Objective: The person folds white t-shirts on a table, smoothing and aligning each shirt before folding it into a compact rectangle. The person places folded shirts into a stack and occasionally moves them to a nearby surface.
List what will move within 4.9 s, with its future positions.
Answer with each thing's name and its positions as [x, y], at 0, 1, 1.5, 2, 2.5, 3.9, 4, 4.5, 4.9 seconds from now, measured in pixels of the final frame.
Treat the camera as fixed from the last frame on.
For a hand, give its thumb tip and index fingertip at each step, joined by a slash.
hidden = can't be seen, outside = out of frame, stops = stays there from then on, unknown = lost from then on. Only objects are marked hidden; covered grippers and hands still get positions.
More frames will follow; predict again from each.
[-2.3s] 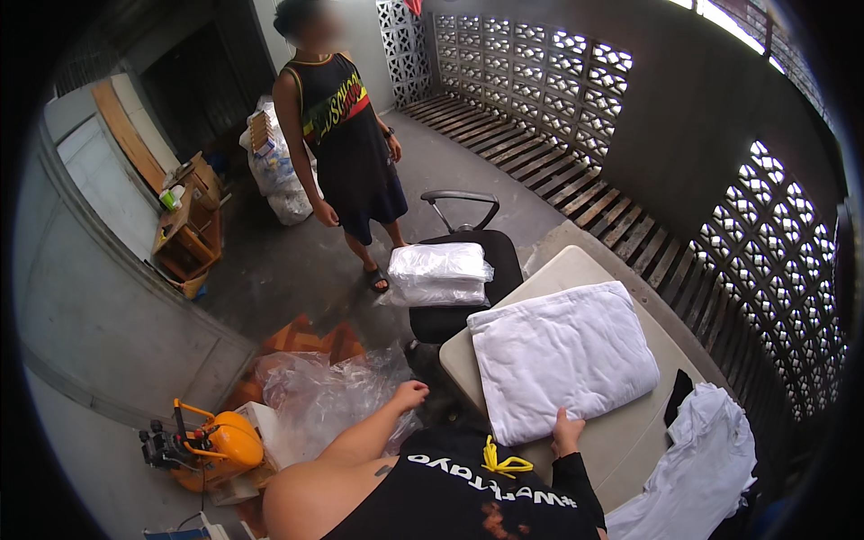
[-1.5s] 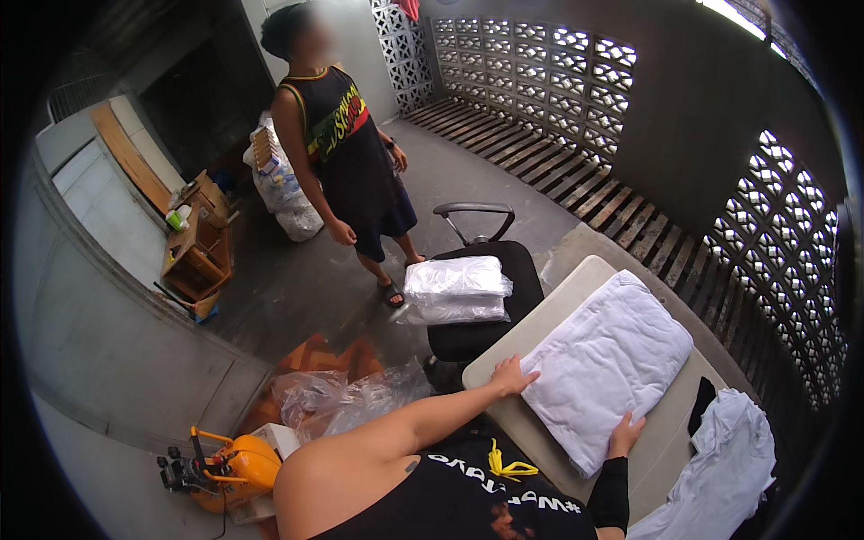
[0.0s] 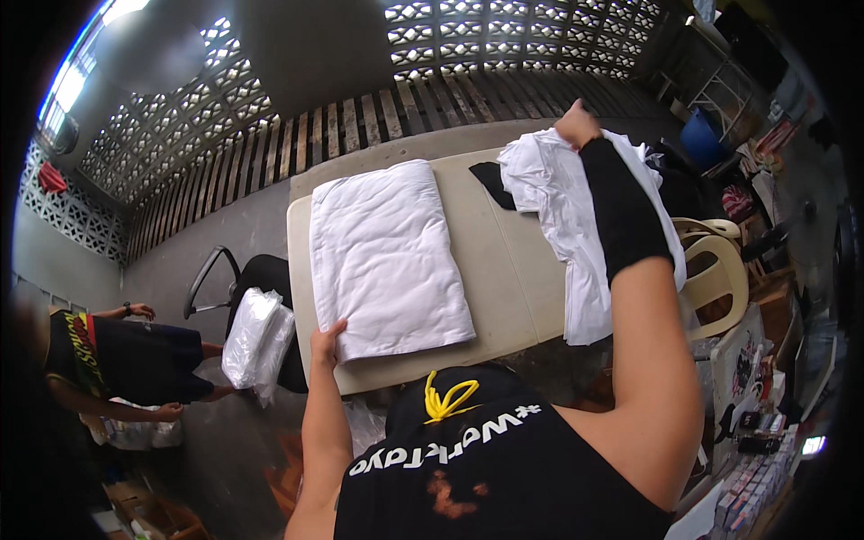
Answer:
stack of white t-shirts: [387, 259] [385, 280] [407, 251] [464, 239] [459, 233] [407, 292] [406, 293] [407, 288] [401, 282]
left hand: [344, 321]/[339, 319] [341, 328]/[344, 329] [501, 269]/[494, 244] [357, 295]/[342, 307] [353, 297]/[350, 295] [312, 258]/[300, 283] [311, 250]/[318, 267] [319, 243]/[317, 240] [364, 326]/[344, 317]
right hand: [562, 125]/[580, 111] [254, 261]/[230, 240] [480, 212]/[468, 208] [579, 275]/[597, 259] [583, 268]/[587, 263] [543, 329]/[546, 317] stops

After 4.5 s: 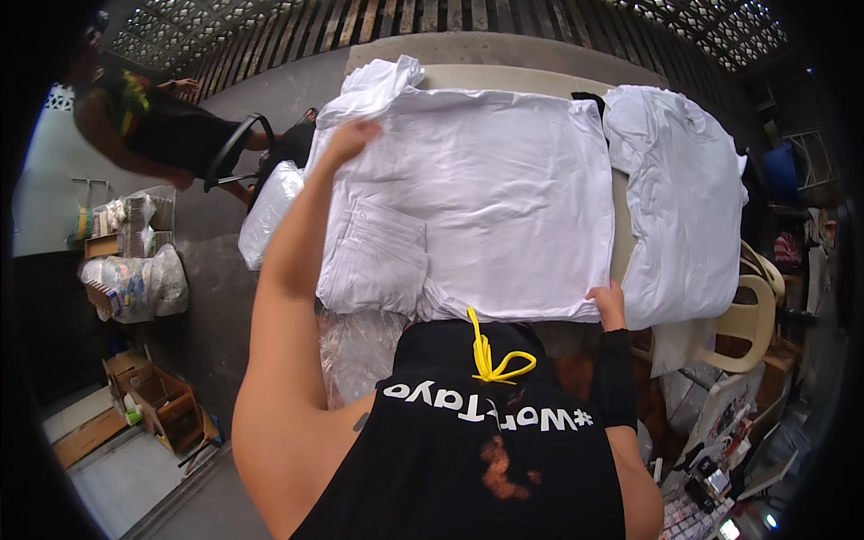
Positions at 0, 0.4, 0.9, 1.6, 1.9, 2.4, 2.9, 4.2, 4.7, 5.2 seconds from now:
stack of white t-shirts: [466, 202] [462, 192] [456, 195] [459, 204] [462, 205] [469, 188] [471, 172] [466, 177] stops
left hand: [376, 129]/[373, 124] [407, 233]/[386, 216] [354, 356]/[354, 349] [307, 158]/[321, 171] [337, 144]/[333, 153] [408, 123]/[399, 105] [442, 245]/[430, 220] [469, 313]/[465, 271] [455, 312]/[458, 270] [516, 362]/[512, 349]
right hand: [591, 295]/[596, 283] [592, 287]/[600, 284] [589, 285]/[598, 281] [590, 143]/[600, 150] [584, 127]/[588, 135] [569, 123]/[584, 103] [572, 238]/[589, 217] [570, 305]/[583, 276] [520, 370]/[524, 363] [553, 393]/[545, 390]

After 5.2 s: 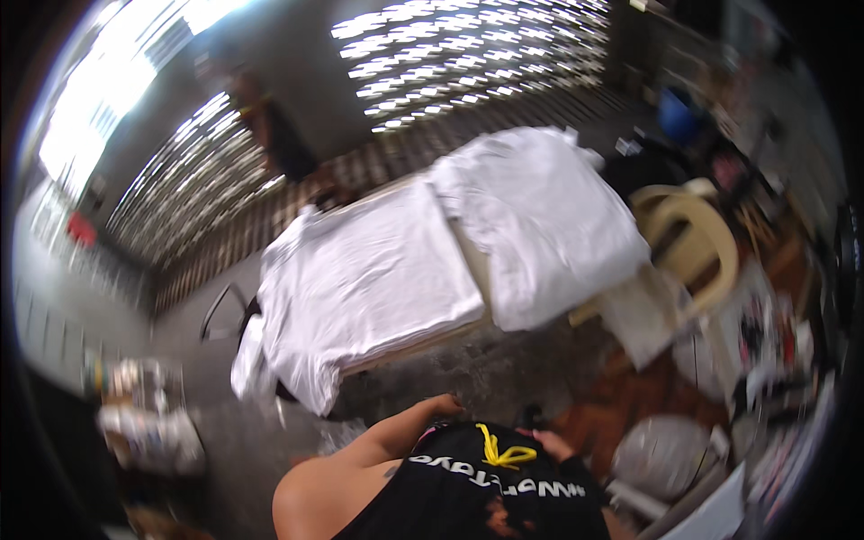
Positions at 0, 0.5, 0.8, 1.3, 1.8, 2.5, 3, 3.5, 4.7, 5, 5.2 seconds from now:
stack of white t-shirts: [252, 362] [252, 362] [252, 362] [252, 362] [258, 358] [279, 365] [273, 362] [274, 366] [319, 301] [343, 295] [341, 297]
clear plastic bag: [252, 362] [252, 362] [252, 362] [252, 362] [258, 360] [278, 367] [272, 364] [273, 368] [315, 297] [340, 296] [339, 298]
left hand: [462, 412]/[460, 406] [429, 437]/[425, 437] [389, 459]/[391, 463] [200, 351]/[184, 345] [264, 359]/[262, 362] [257, 371]/[279, 376] [263, 369]/[266, 368] [251, 370]/[253, 369] [255, 239]/[253, 232] [310, 341]/[307, 334] [314, 354]/[310, 345]
right hand: [531, 434]/[524, 436] [574, 419]/[574, 418] [465, 363]/[472, 363] [389, 319]/[395, 317] [406, 320]/[414, 318] [460, 102]/[463, 82] [236, 79]/[249, 83] [157, 149]/[152, 139] [352, 284]/[360, 281] [399, 310]/[409, 288] [401, 311]/[409, 288]

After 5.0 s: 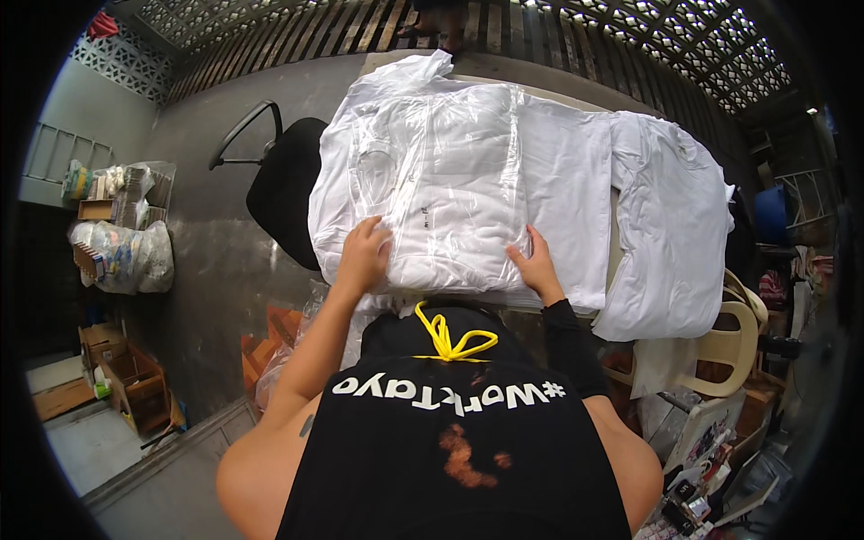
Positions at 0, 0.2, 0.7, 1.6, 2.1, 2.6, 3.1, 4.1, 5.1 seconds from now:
stack of white t-shirts: [445, 189] [442, 190] [437, 188] [454, 170] [419, 162] [412, 169] [414, 165] [414, 170] [414, 180]
clear plastic bag: [441, 189] [439, 190] [437, 185] [442, 167] [419, 158] [411, 165] [414, 162] [413, 167] [413, 182]
left hand: [387, 243]/[387, 230] [390, 265]/[388, 251] [360, 270]/[337, 266] [120, 149]/[173, 182] [412, 228]/[403, 213] [418, 260]/[414, 252] [401, 236]/[401, 214] [401, 228]/[400, 211] [396, 205]/[394, 205]
right hand: [510, 250]/[529, 227] [508, 249]/[527, 226] [504, 247]/[528, 224] [678, 210]/[644, 193] [438, 274]/[439, 236] [426, 258]/[416, 240] [421, 255]/[415, 252] [444, 253]/[447, 250] [375, 304]/[385, 296]

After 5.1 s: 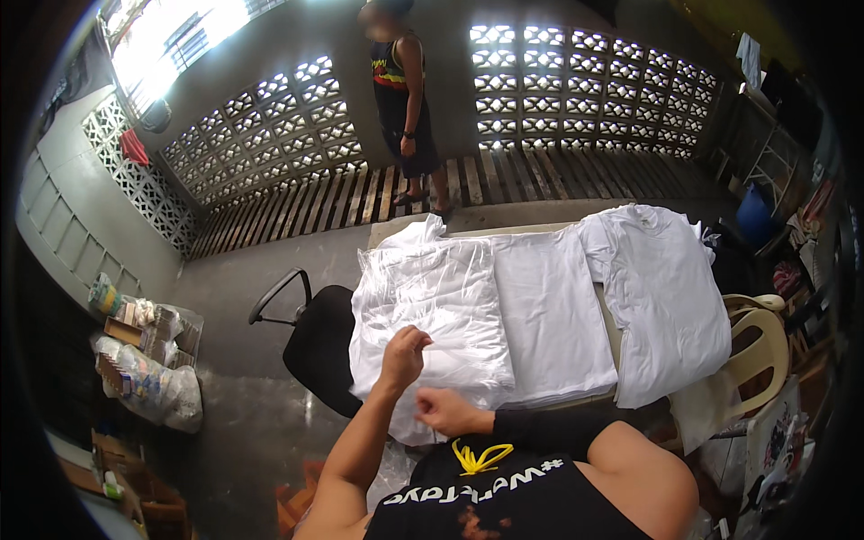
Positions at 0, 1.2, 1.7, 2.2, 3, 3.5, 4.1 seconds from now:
stack of white t-shirts: [435, 321] [417, 357] [387, 365] [413, 345] [430, 342] [421, 354] [420, 357]
clear plastic bag: [435, 321] [398, 367] [354, 329] [445, 103] [319, 443] [339, 494] [339, 494]
left hand: [424, 343]/[423, 343] [389, 449]/[391, 448] [370, 443]/[389, 429] [402, 395]/[380, 391] [298, 519]/[307, 520] [374, 457]/[379, 457] [362, 434]/[374, 434]
right hand: [419, 420]/[426, 413] [464, 279]/[474, 273] [396, 213]/[406, 229] outside [498, 368]/[497, 374] [454, 370]/[451, 358] [443, 377]/[440, 383]

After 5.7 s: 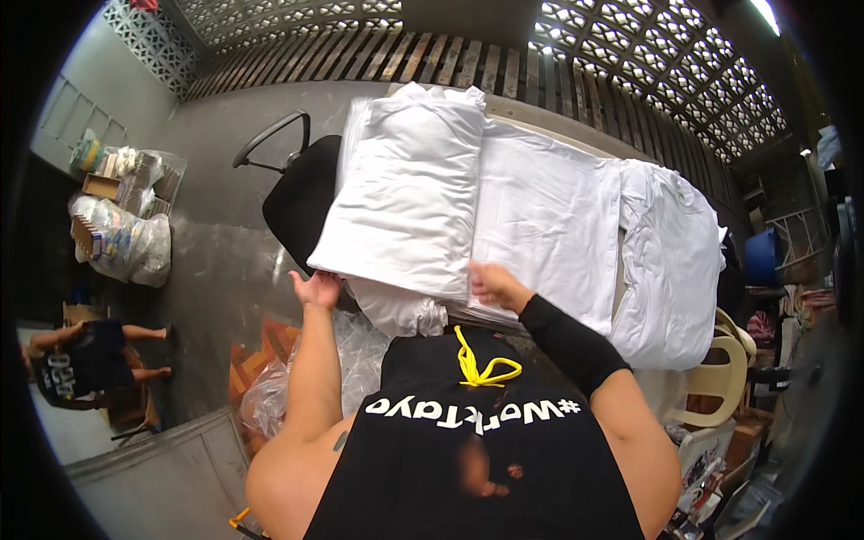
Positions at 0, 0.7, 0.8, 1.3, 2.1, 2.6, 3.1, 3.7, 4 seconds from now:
stack of white t-shirts: [408, 200] [472, 207] [486, 206] [481, 225] [521, 55] [493, 209] [503, 209] stops
left hand: [288, 247]/[321, 227] [576, 285]/[601, 250] [547, 289]/[558, 248] [393, 254]/[370, 237] outside [342, 248]/[343, 240] [444, 295]/[447, 275] [451, 284]/[445, 280] [451, 280]/[444, 280]
right hand: [467, 248]/[463, 257] [589, 265]/[576, 233] [621, 276]/[593, 255] [580, 302]/[571, 302] [732, 109]/[723, 101] [616, 288]/[625, 286] [579, 284]/[598, 270] [595, 306]/[590, 302] [580, 309]/[586, 302]

